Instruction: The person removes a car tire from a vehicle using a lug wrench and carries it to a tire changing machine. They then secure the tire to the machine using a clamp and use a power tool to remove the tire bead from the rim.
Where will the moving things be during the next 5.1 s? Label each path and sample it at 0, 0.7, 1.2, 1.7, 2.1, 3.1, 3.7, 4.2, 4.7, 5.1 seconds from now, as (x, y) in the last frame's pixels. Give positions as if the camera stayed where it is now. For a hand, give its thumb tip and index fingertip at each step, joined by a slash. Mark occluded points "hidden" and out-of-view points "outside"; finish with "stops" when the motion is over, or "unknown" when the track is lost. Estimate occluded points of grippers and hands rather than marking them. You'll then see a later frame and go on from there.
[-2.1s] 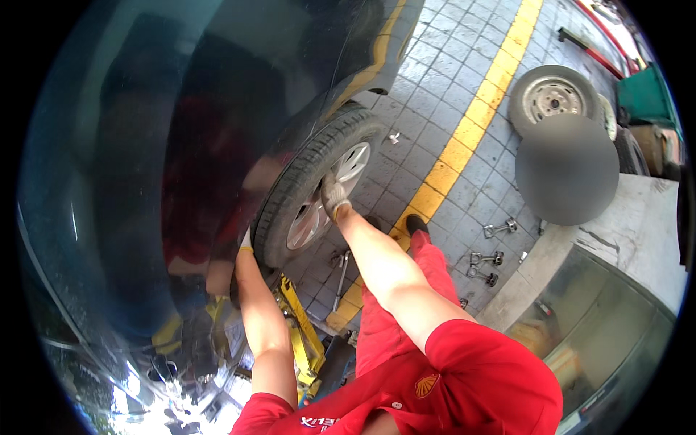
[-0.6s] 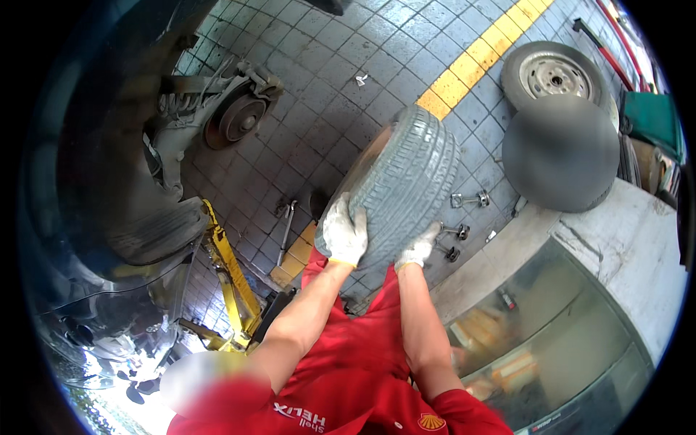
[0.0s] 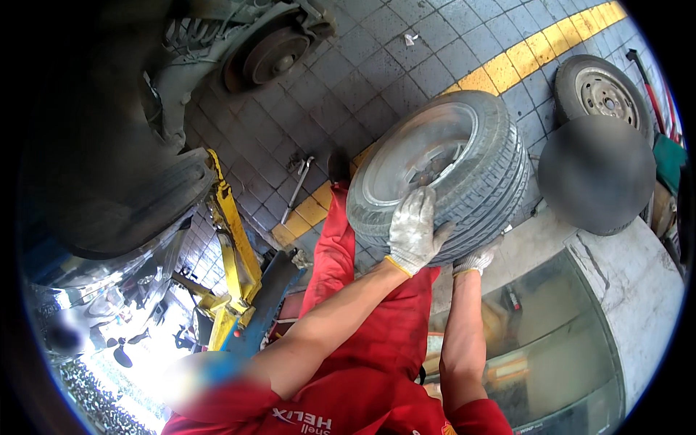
car tire on silver alloy rim: (437, 176) (437, 182) (436, 187) (433, 188) (434, 186) (433, 188) (433, 185) (468, 168) (512, 134) (526, 107)
left hand: (450, 223)/(431, 188) (383, 260)/(383, 236) (381, 250)/(377, 217) (387, 245)/(387, 206) (413, 238)/(407, 204) (361, 233)/(365, 213) (353, 197)/(340, 183) (428, 183)/(434, 154) (477, 142)/(458, 125) (515, 73)/(488, 72)
right hand: (506, 233)/(488, 220) (474, 247)/(468, 235) (474, 249)/(465, 236) (461, 251)/(453, 239) (463, 247)/(455, 235) (446, 260)/(433, 248) (428, 259)/(415, 247) (492, 229)/(483, 225) (546, 139)/(534, 160) (569, 128)/(548, 126)

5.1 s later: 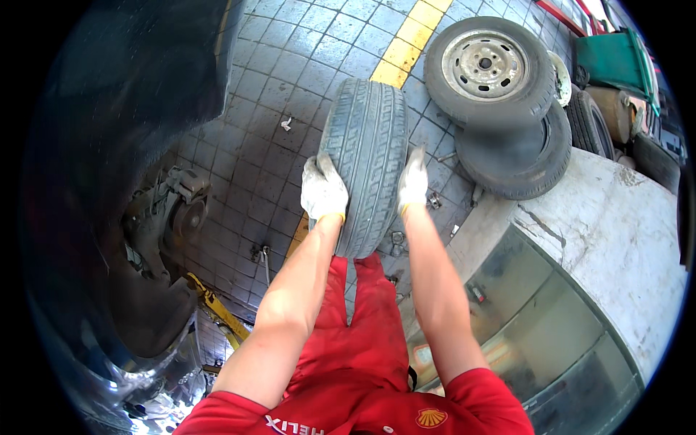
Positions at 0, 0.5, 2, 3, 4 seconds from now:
car tire on silver alloy rim: (363, 163) (373, 129) outside outside outside
left hand: (324, 155)/(313, 159) (336, 66)/(333, 88) (314, 59)/(297, 74) outside unknown
right hand: (422, 149)/(411, 151) (403, 162)/(411, 166) (449, 11)/(470, 25) outside outside

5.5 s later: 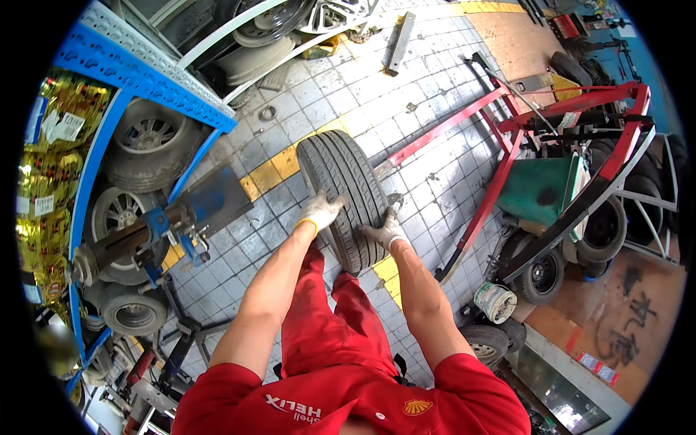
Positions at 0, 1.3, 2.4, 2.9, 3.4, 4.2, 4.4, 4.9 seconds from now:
car tire on silver alloy rim: (344, 198) (408, 96) (440, 63) (453, 66) (443, 78) (451, 76) (452, 76) (456, 74)
left hand: (344, 199)/(320, 189) (379, 92)/(356, 73) (428, 67)/(397, 51) (441, 44)/(417, 36) (464, 64)/(469, 58) (454, 61)/(472, 58) (455, 61)/(472, 59) (467, 61)/(477, 53)
right hand: (361, 228)/(392, 207) (416, 128)/(415, 140) (427, 68)/(447, 94) (460, 80)/(460, 95) (404, 164)/(381, 178) (396, 122)/(371, 131) (400, 122)/(378, 133) (393, 124)/(369, 131)

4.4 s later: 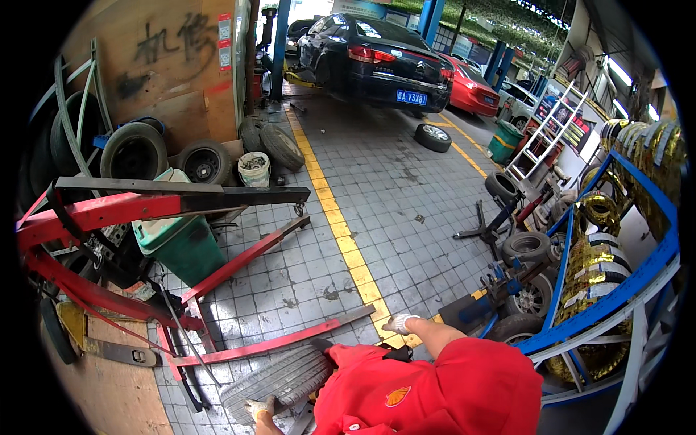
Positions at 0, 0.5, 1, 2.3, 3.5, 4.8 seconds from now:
car tire on silver alloy rim: (278, 383) (274, 384) (261, 394) (240, 407) outside outside
left hand: (274, 398)/(242, 399) (259, 396)/(234, 405) (242, 394)/(236, 386) (249, 408)/(231, 428) outside unknown
right hand: (382, 329)/(391, 326) (391, 326)/(401, 326) (399, 334)/(407, 329) (317, 308)/(323, 306) outside/(173, 417) outside/(129, 434)

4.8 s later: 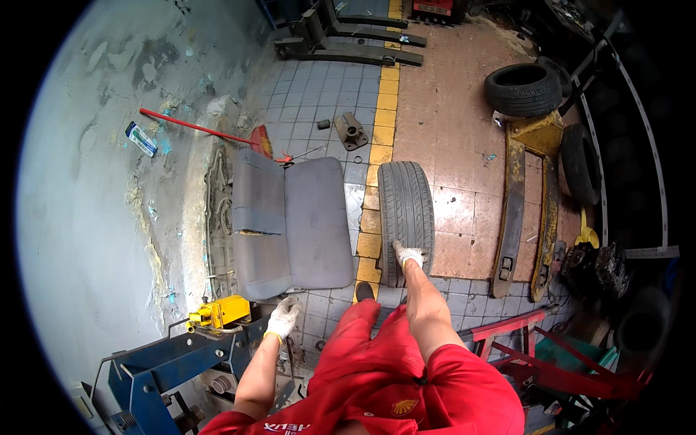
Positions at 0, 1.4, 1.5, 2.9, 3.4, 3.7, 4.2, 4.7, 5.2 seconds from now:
car tire on silver alloy rim: (406, 221) (412, 64) (412, 60) (414, 30) (414, 12) (413, 13) (410, 9) (397, 3) outside
left hand: (300, 304)/(292, 298) (410, 69)/(388, 72) (411, 62)/(390, 66) (410, 34)/(396, 40) (417, 10)/(397, 9) (424, 21)/(405, 29) (421, 18)/(399, 25) (400, 1)/(384, 11) outside
right hand: (394, 241)/(428, 251) (461, 86)/(471, 96) (460, 84)/(470, 92) (421, 28)/(428, 37) (416, 8)/(421, 17) (428, 14)/(430, 18) (420, 7)/(426, 11) (409, 6)/(417, 13) outside

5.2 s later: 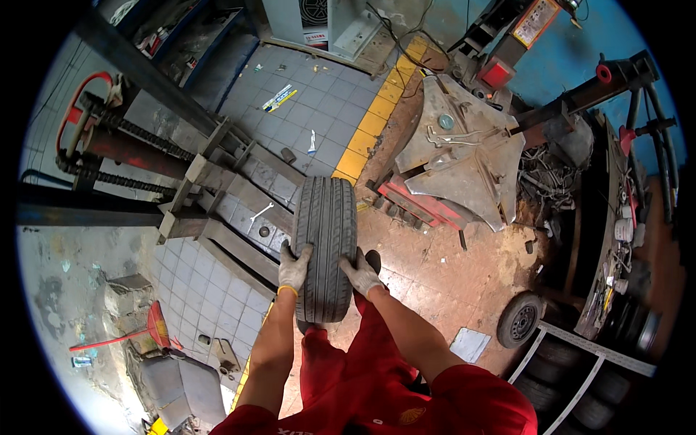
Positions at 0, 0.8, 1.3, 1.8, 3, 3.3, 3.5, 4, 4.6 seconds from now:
car tire on silver alloy rim: (324, 248) (325, 194) (345, 158) (364, 121) (377, 115) (383, 112) (384, 108) stops
left hand: (312, 251)/(284, 246) (311, 169)/(286, 174) (338, 148)/(317, 142) (350, 121)/(335, 118) (258, 53)/(253, 60) (280, 21)/(277, 28) (295, 13)/(291, 21) (332, 11)/(331, 16) (364, 42)/(373, 47)
right hand: (341, 262)/(357, 253) (343, 210)/(356, 205) (366, 172)/(386, 180) (355, 124)/(393, 109) (379, 120)/(412, 109) (383, 109)/(414, 112) (369, 107)/(396, 123) (328, 92)/(332, 116) (326, 110)/(318, 107)

